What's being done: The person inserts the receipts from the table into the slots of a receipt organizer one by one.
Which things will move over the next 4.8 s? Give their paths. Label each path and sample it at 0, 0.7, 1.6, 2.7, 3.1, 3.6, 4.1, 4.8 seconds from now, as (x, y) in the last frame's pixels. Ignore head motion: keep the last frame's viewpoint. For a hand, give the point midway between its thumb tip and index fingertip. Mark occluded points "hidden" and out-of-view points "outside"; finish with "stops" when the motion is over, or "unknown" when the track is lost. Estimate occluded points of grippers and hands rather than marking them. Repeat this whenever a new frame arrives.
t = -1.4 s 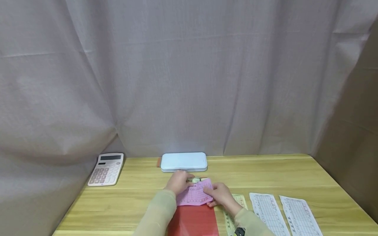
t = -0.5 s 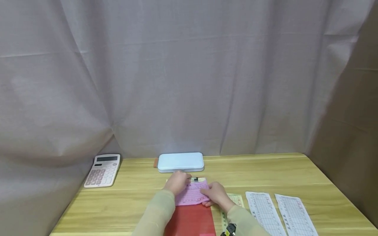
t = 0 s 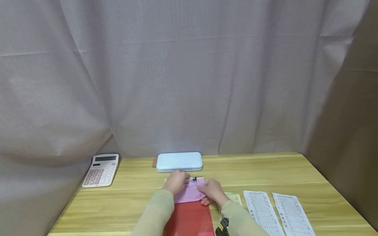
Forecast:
yellow receipt: (234, 200) (234, 200) (234, 200) (234, 200) (234, 200) (239, 217) (237, 217) (228, 208)
right hand: (206, 189) (206, 189) (206, 190) (234, 193) (240, 195) (238, 196) (236, 196) (239, 189)

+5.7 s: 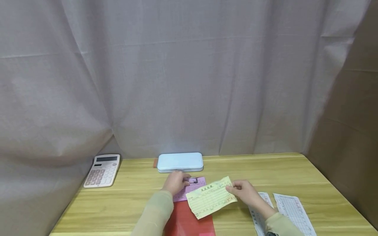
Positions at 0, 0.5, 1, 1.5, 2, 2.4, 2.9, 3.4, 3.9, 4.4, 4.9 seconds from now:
yellow receipt: (211, 197) (207, 196) (198, 194) (193, 194) (191, 194) (190, 194) (191, 194) (191, 193) (191, 192) stops
right hand: (233, 189) (227, 190) (219, 190) (212, 191) (210, 190) (209, 191) (210, 193) stops

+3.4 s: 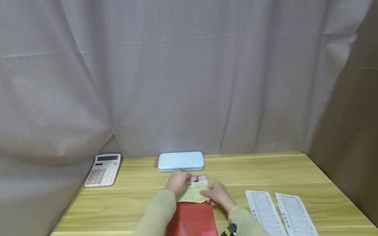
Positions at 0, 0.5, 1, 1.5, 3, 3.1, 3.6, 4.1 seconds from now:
right hand: (210, 193) (209, 193) (209, 192) (208, 192) (235, 194) (240, 194) (261, 197) (266, 194)

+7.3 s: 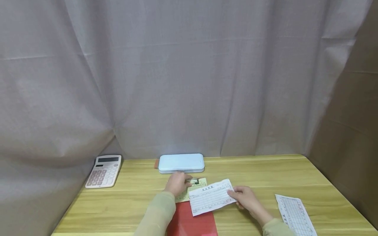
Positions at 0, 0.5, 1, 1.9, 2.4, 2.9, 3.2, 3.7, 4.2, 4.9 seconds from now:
white receipt: (212, 197) (201, 198) (195, 195) (192, 198) (192, 198) (192, 198) (192, 197) (192, 195) (192, 192) (192, 191)
right hand: (233, 192) (221, 193) (214, 192) (210, 195) (211, 194) (210, 194) (209, 193) stops

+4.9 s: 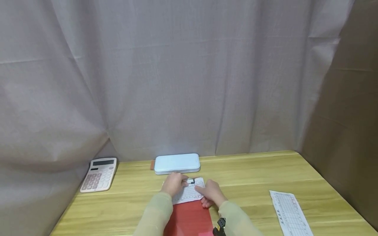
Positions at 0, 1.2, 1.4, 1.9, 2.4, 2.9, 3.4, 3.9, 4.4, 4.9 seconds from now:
white receipt: (291, 214) (291, 214) (291, 214) (291, 214) (291, 214) (291, 214) (289, 214) (284, 215) (273, 212) (258, 205)
right hand: (205, 190) (222, 190) (232, 189) (258, 192) (286, 195) (291, 193) (288, 195) (290, 197) (286, 196) (278, 194)

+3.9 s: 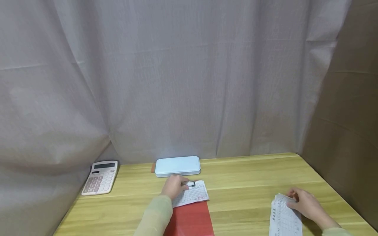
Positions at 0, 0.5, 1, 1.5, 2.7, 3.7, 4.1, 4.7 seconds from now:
white receipt: (285, 218) (274, 214) (259, 207) (246, 204) (206, 202) (189, 199) stops
right hand: (292, 199) (287, 198) (279, 196) (267, 196) (227, 195) (210, 195) (210, 195) (208, 194)

